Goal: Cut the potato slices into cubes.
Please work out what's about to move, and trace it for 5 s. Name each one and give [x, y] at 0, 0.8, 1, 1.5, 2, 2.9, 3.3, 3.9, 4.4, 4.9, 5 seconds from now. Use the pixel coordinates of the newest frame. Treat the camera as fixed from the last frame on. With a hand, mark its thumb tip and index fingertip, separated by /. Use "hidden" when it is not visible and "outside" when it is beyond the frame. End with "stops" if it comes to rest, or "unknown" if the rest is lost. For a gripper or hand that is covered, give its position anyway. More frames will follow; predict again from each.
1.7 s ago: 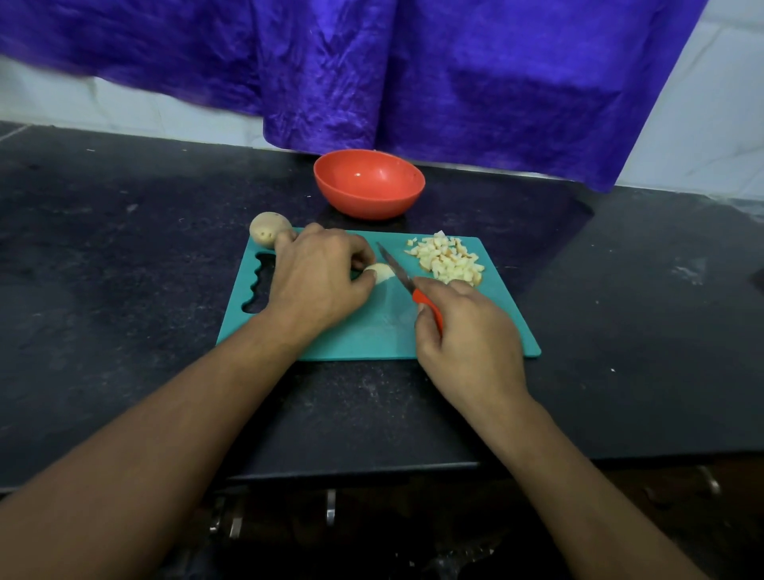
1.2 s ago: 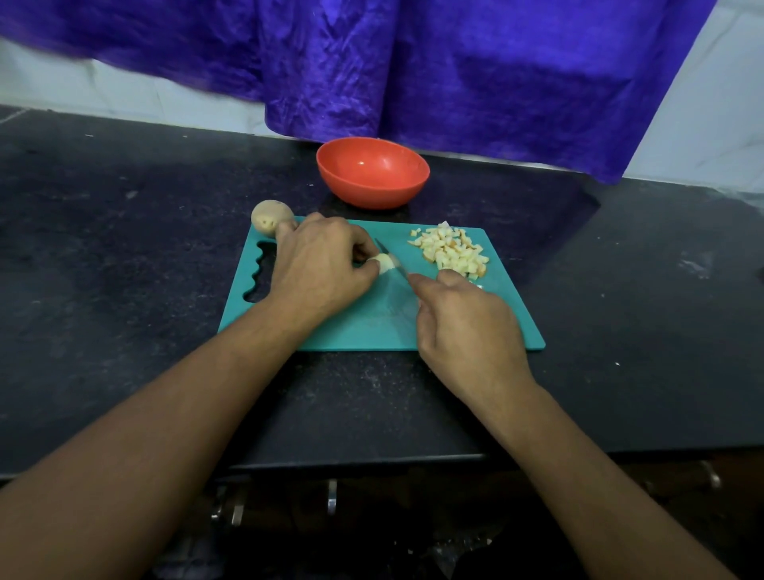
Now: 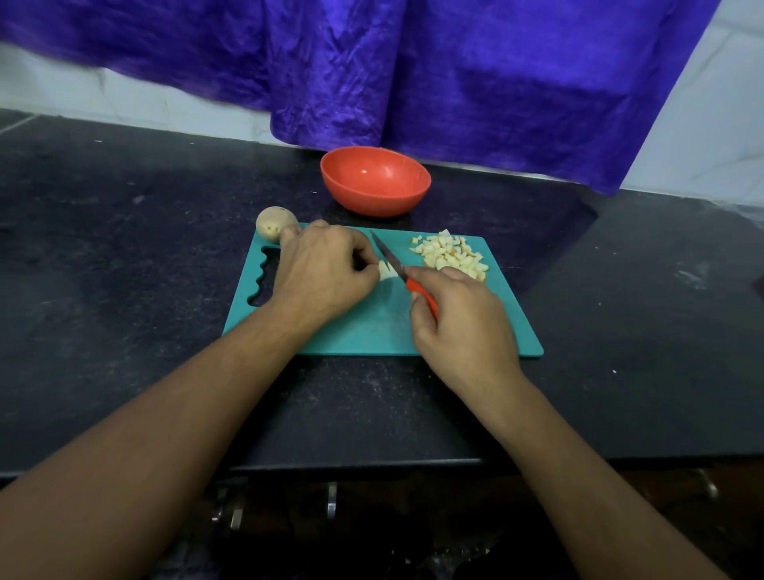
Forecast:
knife with orange handle: [406, 280] [408, 275] [394, 281] [412, 292] [392, 287] [443, 280] [431, 284] [428, 262] [423, 271] [437, 273] [442, 274]
left hand: [372, 260]/[373, 262] [367, 262]/[372, 256] [371, 264]/[367, 258] [369, 264]/[370, 265] [369, 269]/[357, 258] [373, 277]/[375, 266] [380, 278]/[390, 255] [387, 278]/[375, 272] [402, 276]/[379, 275] [407, 272]/[390, 248] [409, 271]/[394, 251]
right hand: [416, 291]/[402, 258] [421, 287]/[407, 258] [403, 290]/[388, 261] [427, 300]/[413, 272] [403, 296]/[389, 266] [455, 289]/[443, 261] [445, 292]/[430, 266] [449, 282]/[443, 260] [447, 284]/[432, 257] [460, 289]/[451, 256] [462, 290]/[456, 258]

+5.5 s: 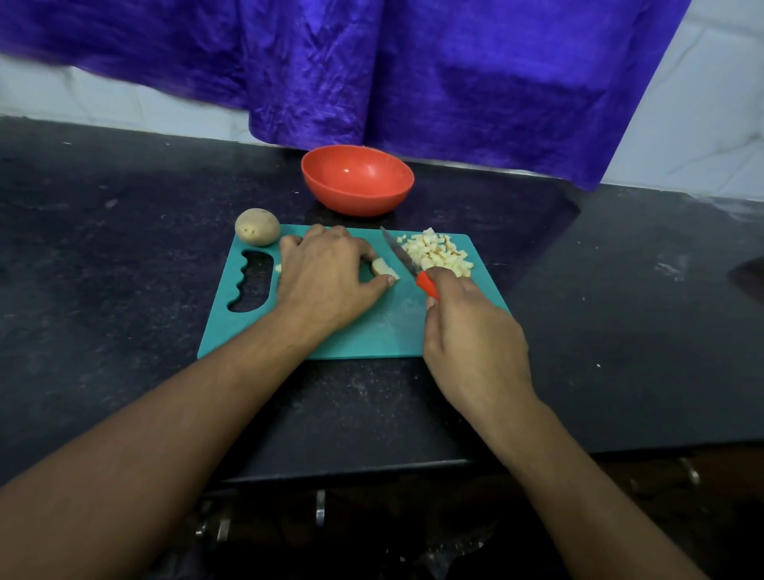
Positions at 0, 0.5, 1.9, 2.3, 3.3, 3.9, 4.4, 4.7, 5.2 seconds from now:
knife with orange handle: [418, 275] [400, 283] [397, 283] [397, 285] [410, 282] [427, 278] [412, 282] [421, 277] [429, 269]
potato slice: [384, 269] [384, 270] [383, 271] [383, 271] [379, 269] [400, 261] hidden hidden hidden
left hand: [398, 270]/[376, 256] [390, 268]/[376, 256] [383, 267]/[372, 256] [382, 266]/[373, 256] [346, 253]/[353, 242] [338, 255]/[348, 252] [310, 228]/[332, 226] [330, 263]/[330, 264] [333, 262]/[333, 261]
right hand: [433, 297]/[427, 268] [419, 307]/[408, 261] [410, 303]/[399, 263] [410, 306]/[400, 264] [424, 301]/[410, 262] [443, 297]/[430, 260] [433, 306]/[417, 267] [438, 297]/[427, 261] [445, 293]/[439, 258]

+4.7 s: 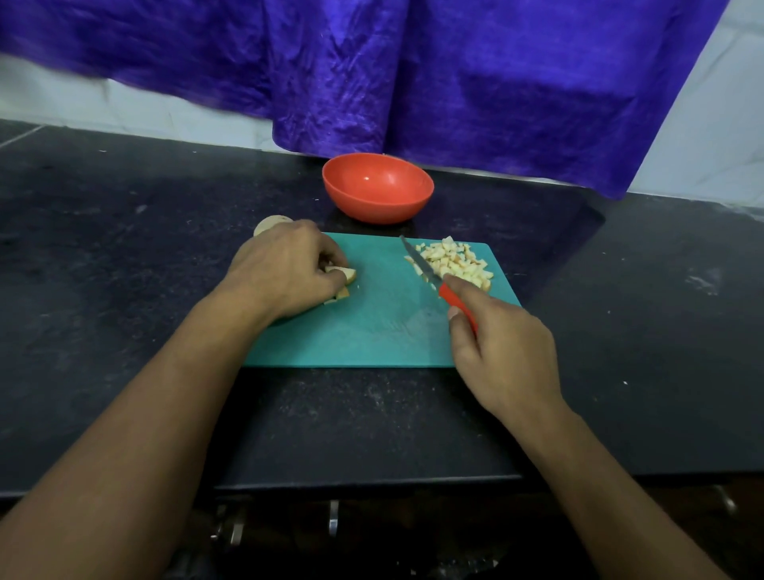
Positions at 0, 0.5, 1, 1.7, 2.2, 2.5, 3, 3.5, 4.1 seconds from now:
knife with orange handle: [439, 286] [448, 279] [447, 281] [446, 282] [446, 280] [446, 283] [447, 281] [429, 286] [416, 285]
half-moon potato slice: [344, 274] [353, 278] [358, 276] [386, 289] [386, 289] [386, 289] [386, 288] [383, 275] [386, 274]
left hand: [349, 271]/[348, 272] [351, 269]/[351, 268] [362, 274]/[362, 274] [379, 263]/[378, 265] [376, 262]/[376, 259] [367, 274]/[374, 277] [402, 291]/[391, 281] [394, 271]/[384, 266] [392, 272]/[382, 271]
right hand: [457, 307]/[446, 270] [463, 303]/[458, 268] [462, 302]/[458, 269] [461, 304]/[457, 268] [460, 304]/[455, 269] [460, 304]/[456, 268] [462, 302]/[457, 268] [445, 304]/[433, 265] [429, 297]/[414, 266]

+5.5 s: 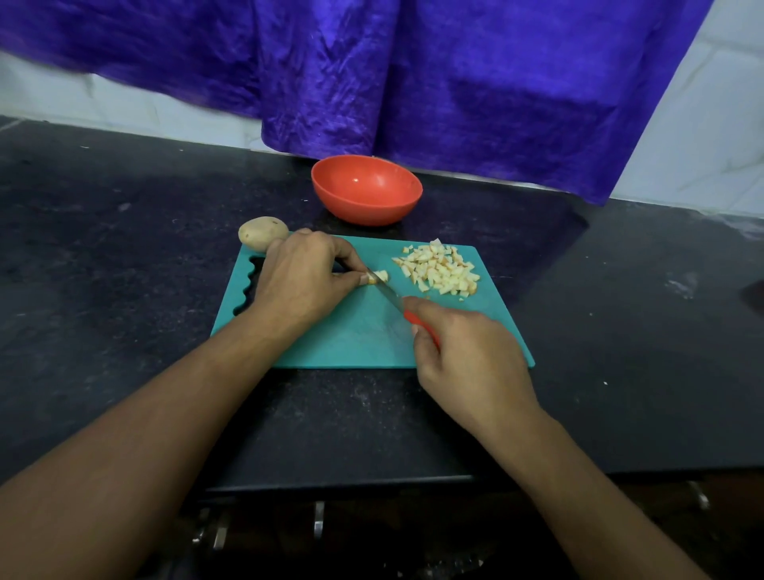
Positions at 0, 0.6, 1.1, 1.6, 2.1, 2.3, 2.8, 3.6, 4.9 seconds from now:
knife with orange handle: [403, 311] [386, 297] [404, 297] [382, 299] [424, 299] [410, 295] [404, 286] [403, 297] [395, 291]
left hand: [372, 276]/[366, 271] [362, 275]/[364, 271] [354, 278]/[358, 264] [353, 275]/[346, 255] [360, 278]/[360, 267] [362, 281]/[364, 271] [378, 293]/[370, 280] [371, 288]/[366, 271] [378, 287]/[367, 263]
right hand: [417, 320]/[403, 288] [397, 313]/[384, 278] [417, 312]/[405, 277] [397, 314]/[382, 279] [435, 310]/[425, 279] [420, 306]/[409, 275] [417, 294]/[397, 267] [417, 309]/[403, 281] [403, 306]/[402, 259]

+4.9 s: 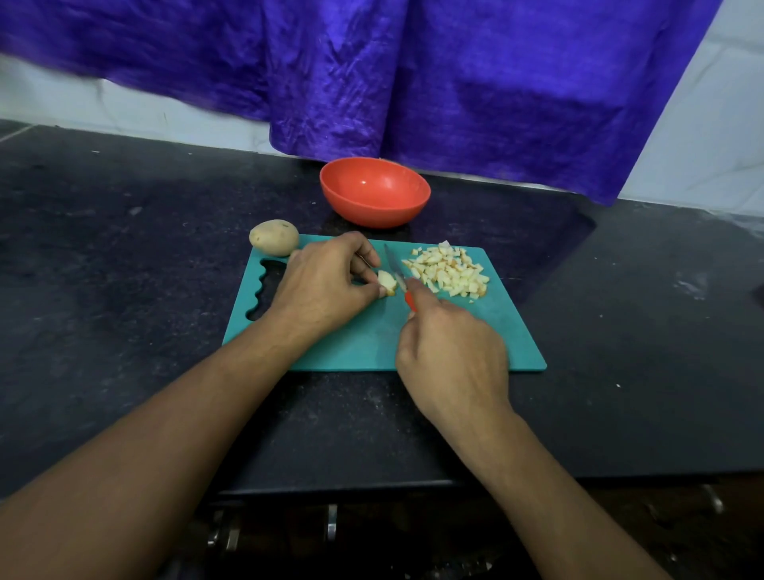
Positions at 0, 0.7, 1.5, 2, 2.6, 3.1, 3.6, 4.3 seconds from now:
knife with orange handle: [406, 293] [402, 291] [395, 281] [394, 282] [416, 311] [381, 296] [425, 294] [419, 288]
half-moon potato slice: [387, 282] [389, 280] [389, 280] [388, 282] [389, 281] [389, 280] [412, 275] hidden
left hand: [388, 289]/[377, 265] [393, 288]/[378, 268] [388, 287]/[376, 270] [388, 288]/[377, 270] [384, 282]/[379, 266] [351, 239]/[356, 233] [344, 276]/[352, 268] [350, 286]/[344, 273]
right hand: [415, 309]/[412, 261] [409, 309]/[406, 259] [406, 315]/[400, 267] [403, 316]/[398, 271] [419, 326]/[413, 289] [392, 319]/[380, 277] [432, 313]/[427, 272] [427, 309]/[425, 270]

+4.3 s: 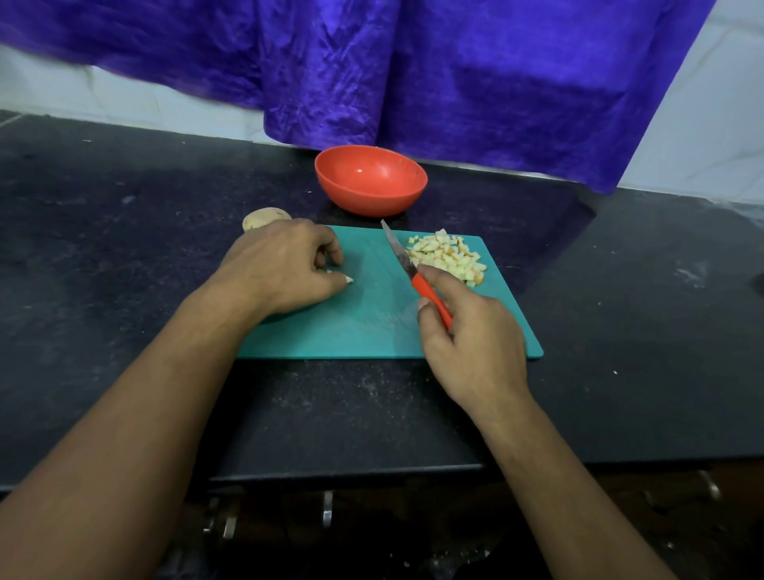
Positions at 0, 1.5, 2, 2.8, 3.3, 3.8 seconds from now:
knife with orange handle: [414, 275] [396, 284] [396, 294] [395, 300] [388, 286] [387, 298]
small potato wedge: [346, 279] [373, 278] [378, 277] [372, 275] stops
left hand: [346, 274]/[339, 261] [374, 276]/[362, 267] [375, 273]/[363, 271] [371, 270]/[361, 270] [367, 270]/[363, 267] [364, 271]/[364, 270]
right hand: [422, 296]/[421, 256] [406, 304]/[397, 266] [408, 316]/[394, 276] [407, 317]/[393, 279] [400, 310]/[391, 269] [400, 315]/[384, 276]

